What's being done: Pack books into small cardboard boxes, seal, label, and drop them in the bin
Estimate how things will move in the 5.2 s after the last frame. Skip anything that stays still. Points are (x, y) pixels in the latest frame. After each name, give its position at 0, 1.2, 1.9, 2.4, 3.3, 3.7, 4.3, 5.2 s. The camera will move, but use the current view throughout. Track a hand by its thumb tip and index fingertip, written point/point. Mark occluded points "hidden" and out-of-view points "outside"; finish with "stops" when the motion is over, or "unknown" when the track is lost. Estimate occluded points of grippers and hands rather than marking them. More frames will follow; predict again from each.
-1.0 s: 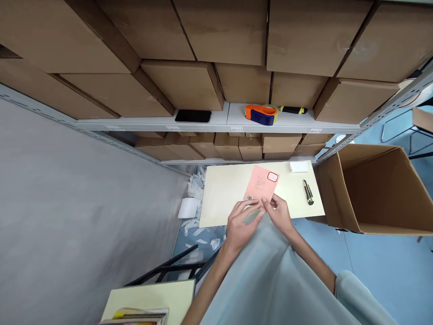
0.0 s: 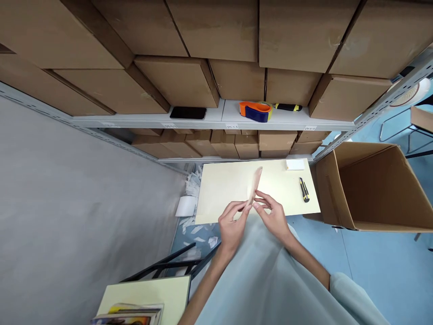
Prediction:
small pink book: (254, 188) (246, 181) (252, 184) (247, 176) (248, 179) (223, 183) (211, 175) (213, 173)
left hand: (250, 205)/(250, 205) (236, 194)/(236, 190) (239, 189)/(238, 184) (240, 183)/(241, 183) (233, 183)/(233, 182) (205, 188)/(209, 186) (199, 180)/(201, 177) (197, 203)/(198, 203)
right hand: (254, 202)/(254, 194) (253, 185)/(253, 181) (254, 184)/(250, 183) (263, 175)/(263, 171) (247, 174)/(246, 178) (220, 181)/(226, 178) (213, 176)/(213, 177) (247, 195)/(249, 196)

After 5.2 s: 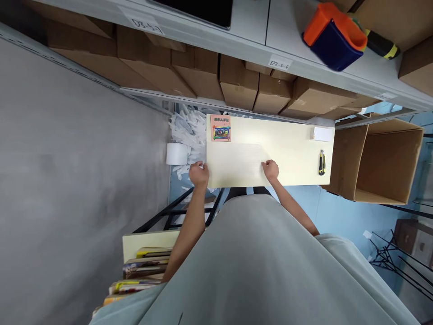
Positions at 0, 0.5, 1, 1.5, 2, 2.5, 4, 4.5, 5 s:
black and yellow utility knife: (322, 162) (322, 162) (322, 162) (322, 162) (322, 162) (321, 160) (380, 71) stops
translucent wrapping sheet: (234, 162) (235, 163) (262, 166) (277, 166) (282, 164) (279, 161) stops
left hand: (205, 165)/(205, 163) (207, 166)/(207, 167) (237, 168)/(235, 169) (258, 168)/(257, 169) (267, 169)/(266, 167) (310, 162)/(310, 162) (263, 151)/(264, 143) (217, 161)/(215, 154) (212, 139)/(212, 137)
right hand: (264, 163)/(265, 164) (267, 165)/(265, 166) (297, 168)/(295, 168) (308, 170)/(306, 169) (307, 167)/(306, 165) (320, 166)/(321, 163) (320, 121)/(315, 114) (239, 152)/(234, 145) (227, 148)/(224, 141)

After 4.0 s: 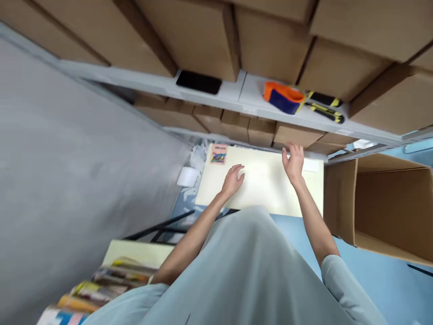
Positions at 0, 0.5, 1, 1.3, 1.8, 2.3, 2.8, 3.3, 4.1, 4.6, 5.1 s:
small pink book: (219, 154) (219, 154) (217, 157) (222, 157) (270, 194) (279, 191) (279, 191) (280, 191) (279, 191) (270, 186) (263, 189)
translucent wrapping sheet: (264, 185) (264, 185) (264, 185) (264, 185) (264, 185) (264, 185) (277, 191) (278, 191) (279, 188) (270, 183) (264, 186)
left hand: (242, 175)/(245, 168) (206, 183)/(206, 177) (208, 164)/(209, 163) (213, 165)/(215, 166) (261, 201)/(260, 203) (272, 199)/(271, 200) (272, 196)/(271, 195) (272, 196)/(271, 195) (272, 196)/(271, 193) (267, 190)/(266, 190) (255, 188)/(257, 189)
right hand: (284, 150)/(282, 145) (224, 176)/(223, 170) (218, 173)/(217, 167) (226, 166)/(228, 163) (274, 199)/(273, 198) (285, 197)/(285, 196) (290, 193)/(288, 195) (291, 193)/(290, 193) (285, 192)/(287, 191) (265, 199)/(264, 193) (266, 198)/(265, 191)

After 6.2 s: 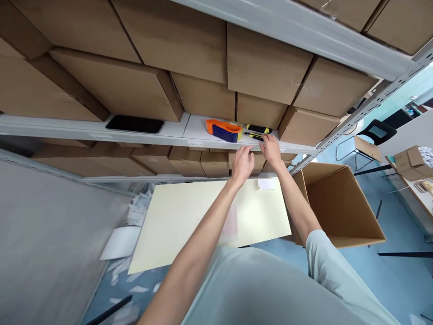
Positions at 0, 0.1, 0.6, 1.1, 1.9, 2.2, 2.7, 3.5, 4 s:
black and yellow utility knife: (256, 136) (256, 136) (260, 143) (253, 206) (222, 214) (220, 213) (219, 219) (220, 248) (223, 260)
left hand: (252, 154)/(256, 148) (253, 152)/(256, 145) (237, 181)/(240, 176) (215, 224)/(217, 220) (217, 208)/(214, 213) (217, 208)/(214, 211) (217, 208)/(214, 212) (217, 208)/(214, 212) (217, 210)/(214, 216)
right hand: (261, 142)/(259, 136) (262, 142)/(261, 137) (264, 149)/(264, 145) (252, 210)/(255, 204) (222, 219)/(224, 212) (221, 219)/(222, 211) (222, 224)/(221, 216) (222, 257)/(222, 247) (226, 269)/(225, 259)

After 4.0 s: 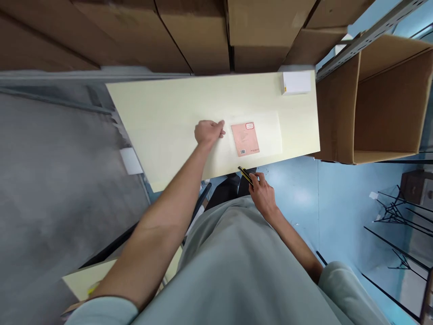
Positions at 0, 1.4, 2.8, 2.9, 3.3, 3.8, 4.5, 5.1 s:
small pink book: (245, 139) (245, 139) (245, 139) (245, 139) (245, 139) (245, 139) (262, 136) (260, 136)
black and yellow utility knife: (246, 176) outside stops
translucent wrapping sheet: (254, 135) (266, 132) (267, 136) (268, 135) (265, 136) (275, 131) (261, 132) (260, 132)
left hand: (224, 123)/(223, 131) (234, 100)/(231, 89) (238, 144)/(237, 140) (240, 143)/(236, 137) (233, 134)/(231, 127) (257, 138)/(256, 134) (251, 134)/(251, 137) (250, 130)/(249, 134)
right hand: (253, 183)/(249, 175) outside unknown

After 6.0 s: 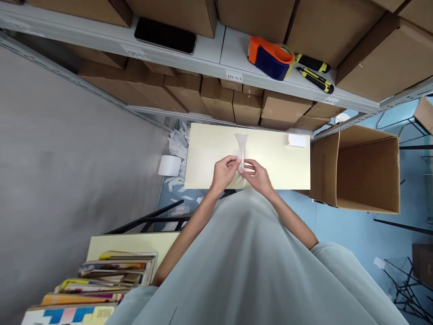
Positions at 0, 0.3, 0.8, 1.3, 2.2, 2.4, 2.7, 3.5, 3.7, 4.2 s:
small pink book: (242, 158) (226, 154) (217, 163) (222, 157) (199, 141) stops
translucent wrapping sheet: (242, 152) (223, 149) (212, 162) (219, 155) (197, 138) stops
left hand: (242, 160)/(240, 160) (230, 162)/(230, 163) (196, 161)/(206, 161) (205, 160)/(212, 158) (187, 146)/(189, 140) (192, 147)/(192, 140) (193, 147)/(192, 140) (145, 203)/(152, 204) (126, 267)/(144, 262) outside
right hand: (240, 168)/(243, 161) (228, 165)/(227, 161) (216, 159)/(219, 167) (230, 152)/(227, 155) (205, 139)/(206, 141) (206, 139)/(205, 141) (207, 139)/(206, 140) (175, 182)/(181, 177) (156, 240)/(163, 231) outside

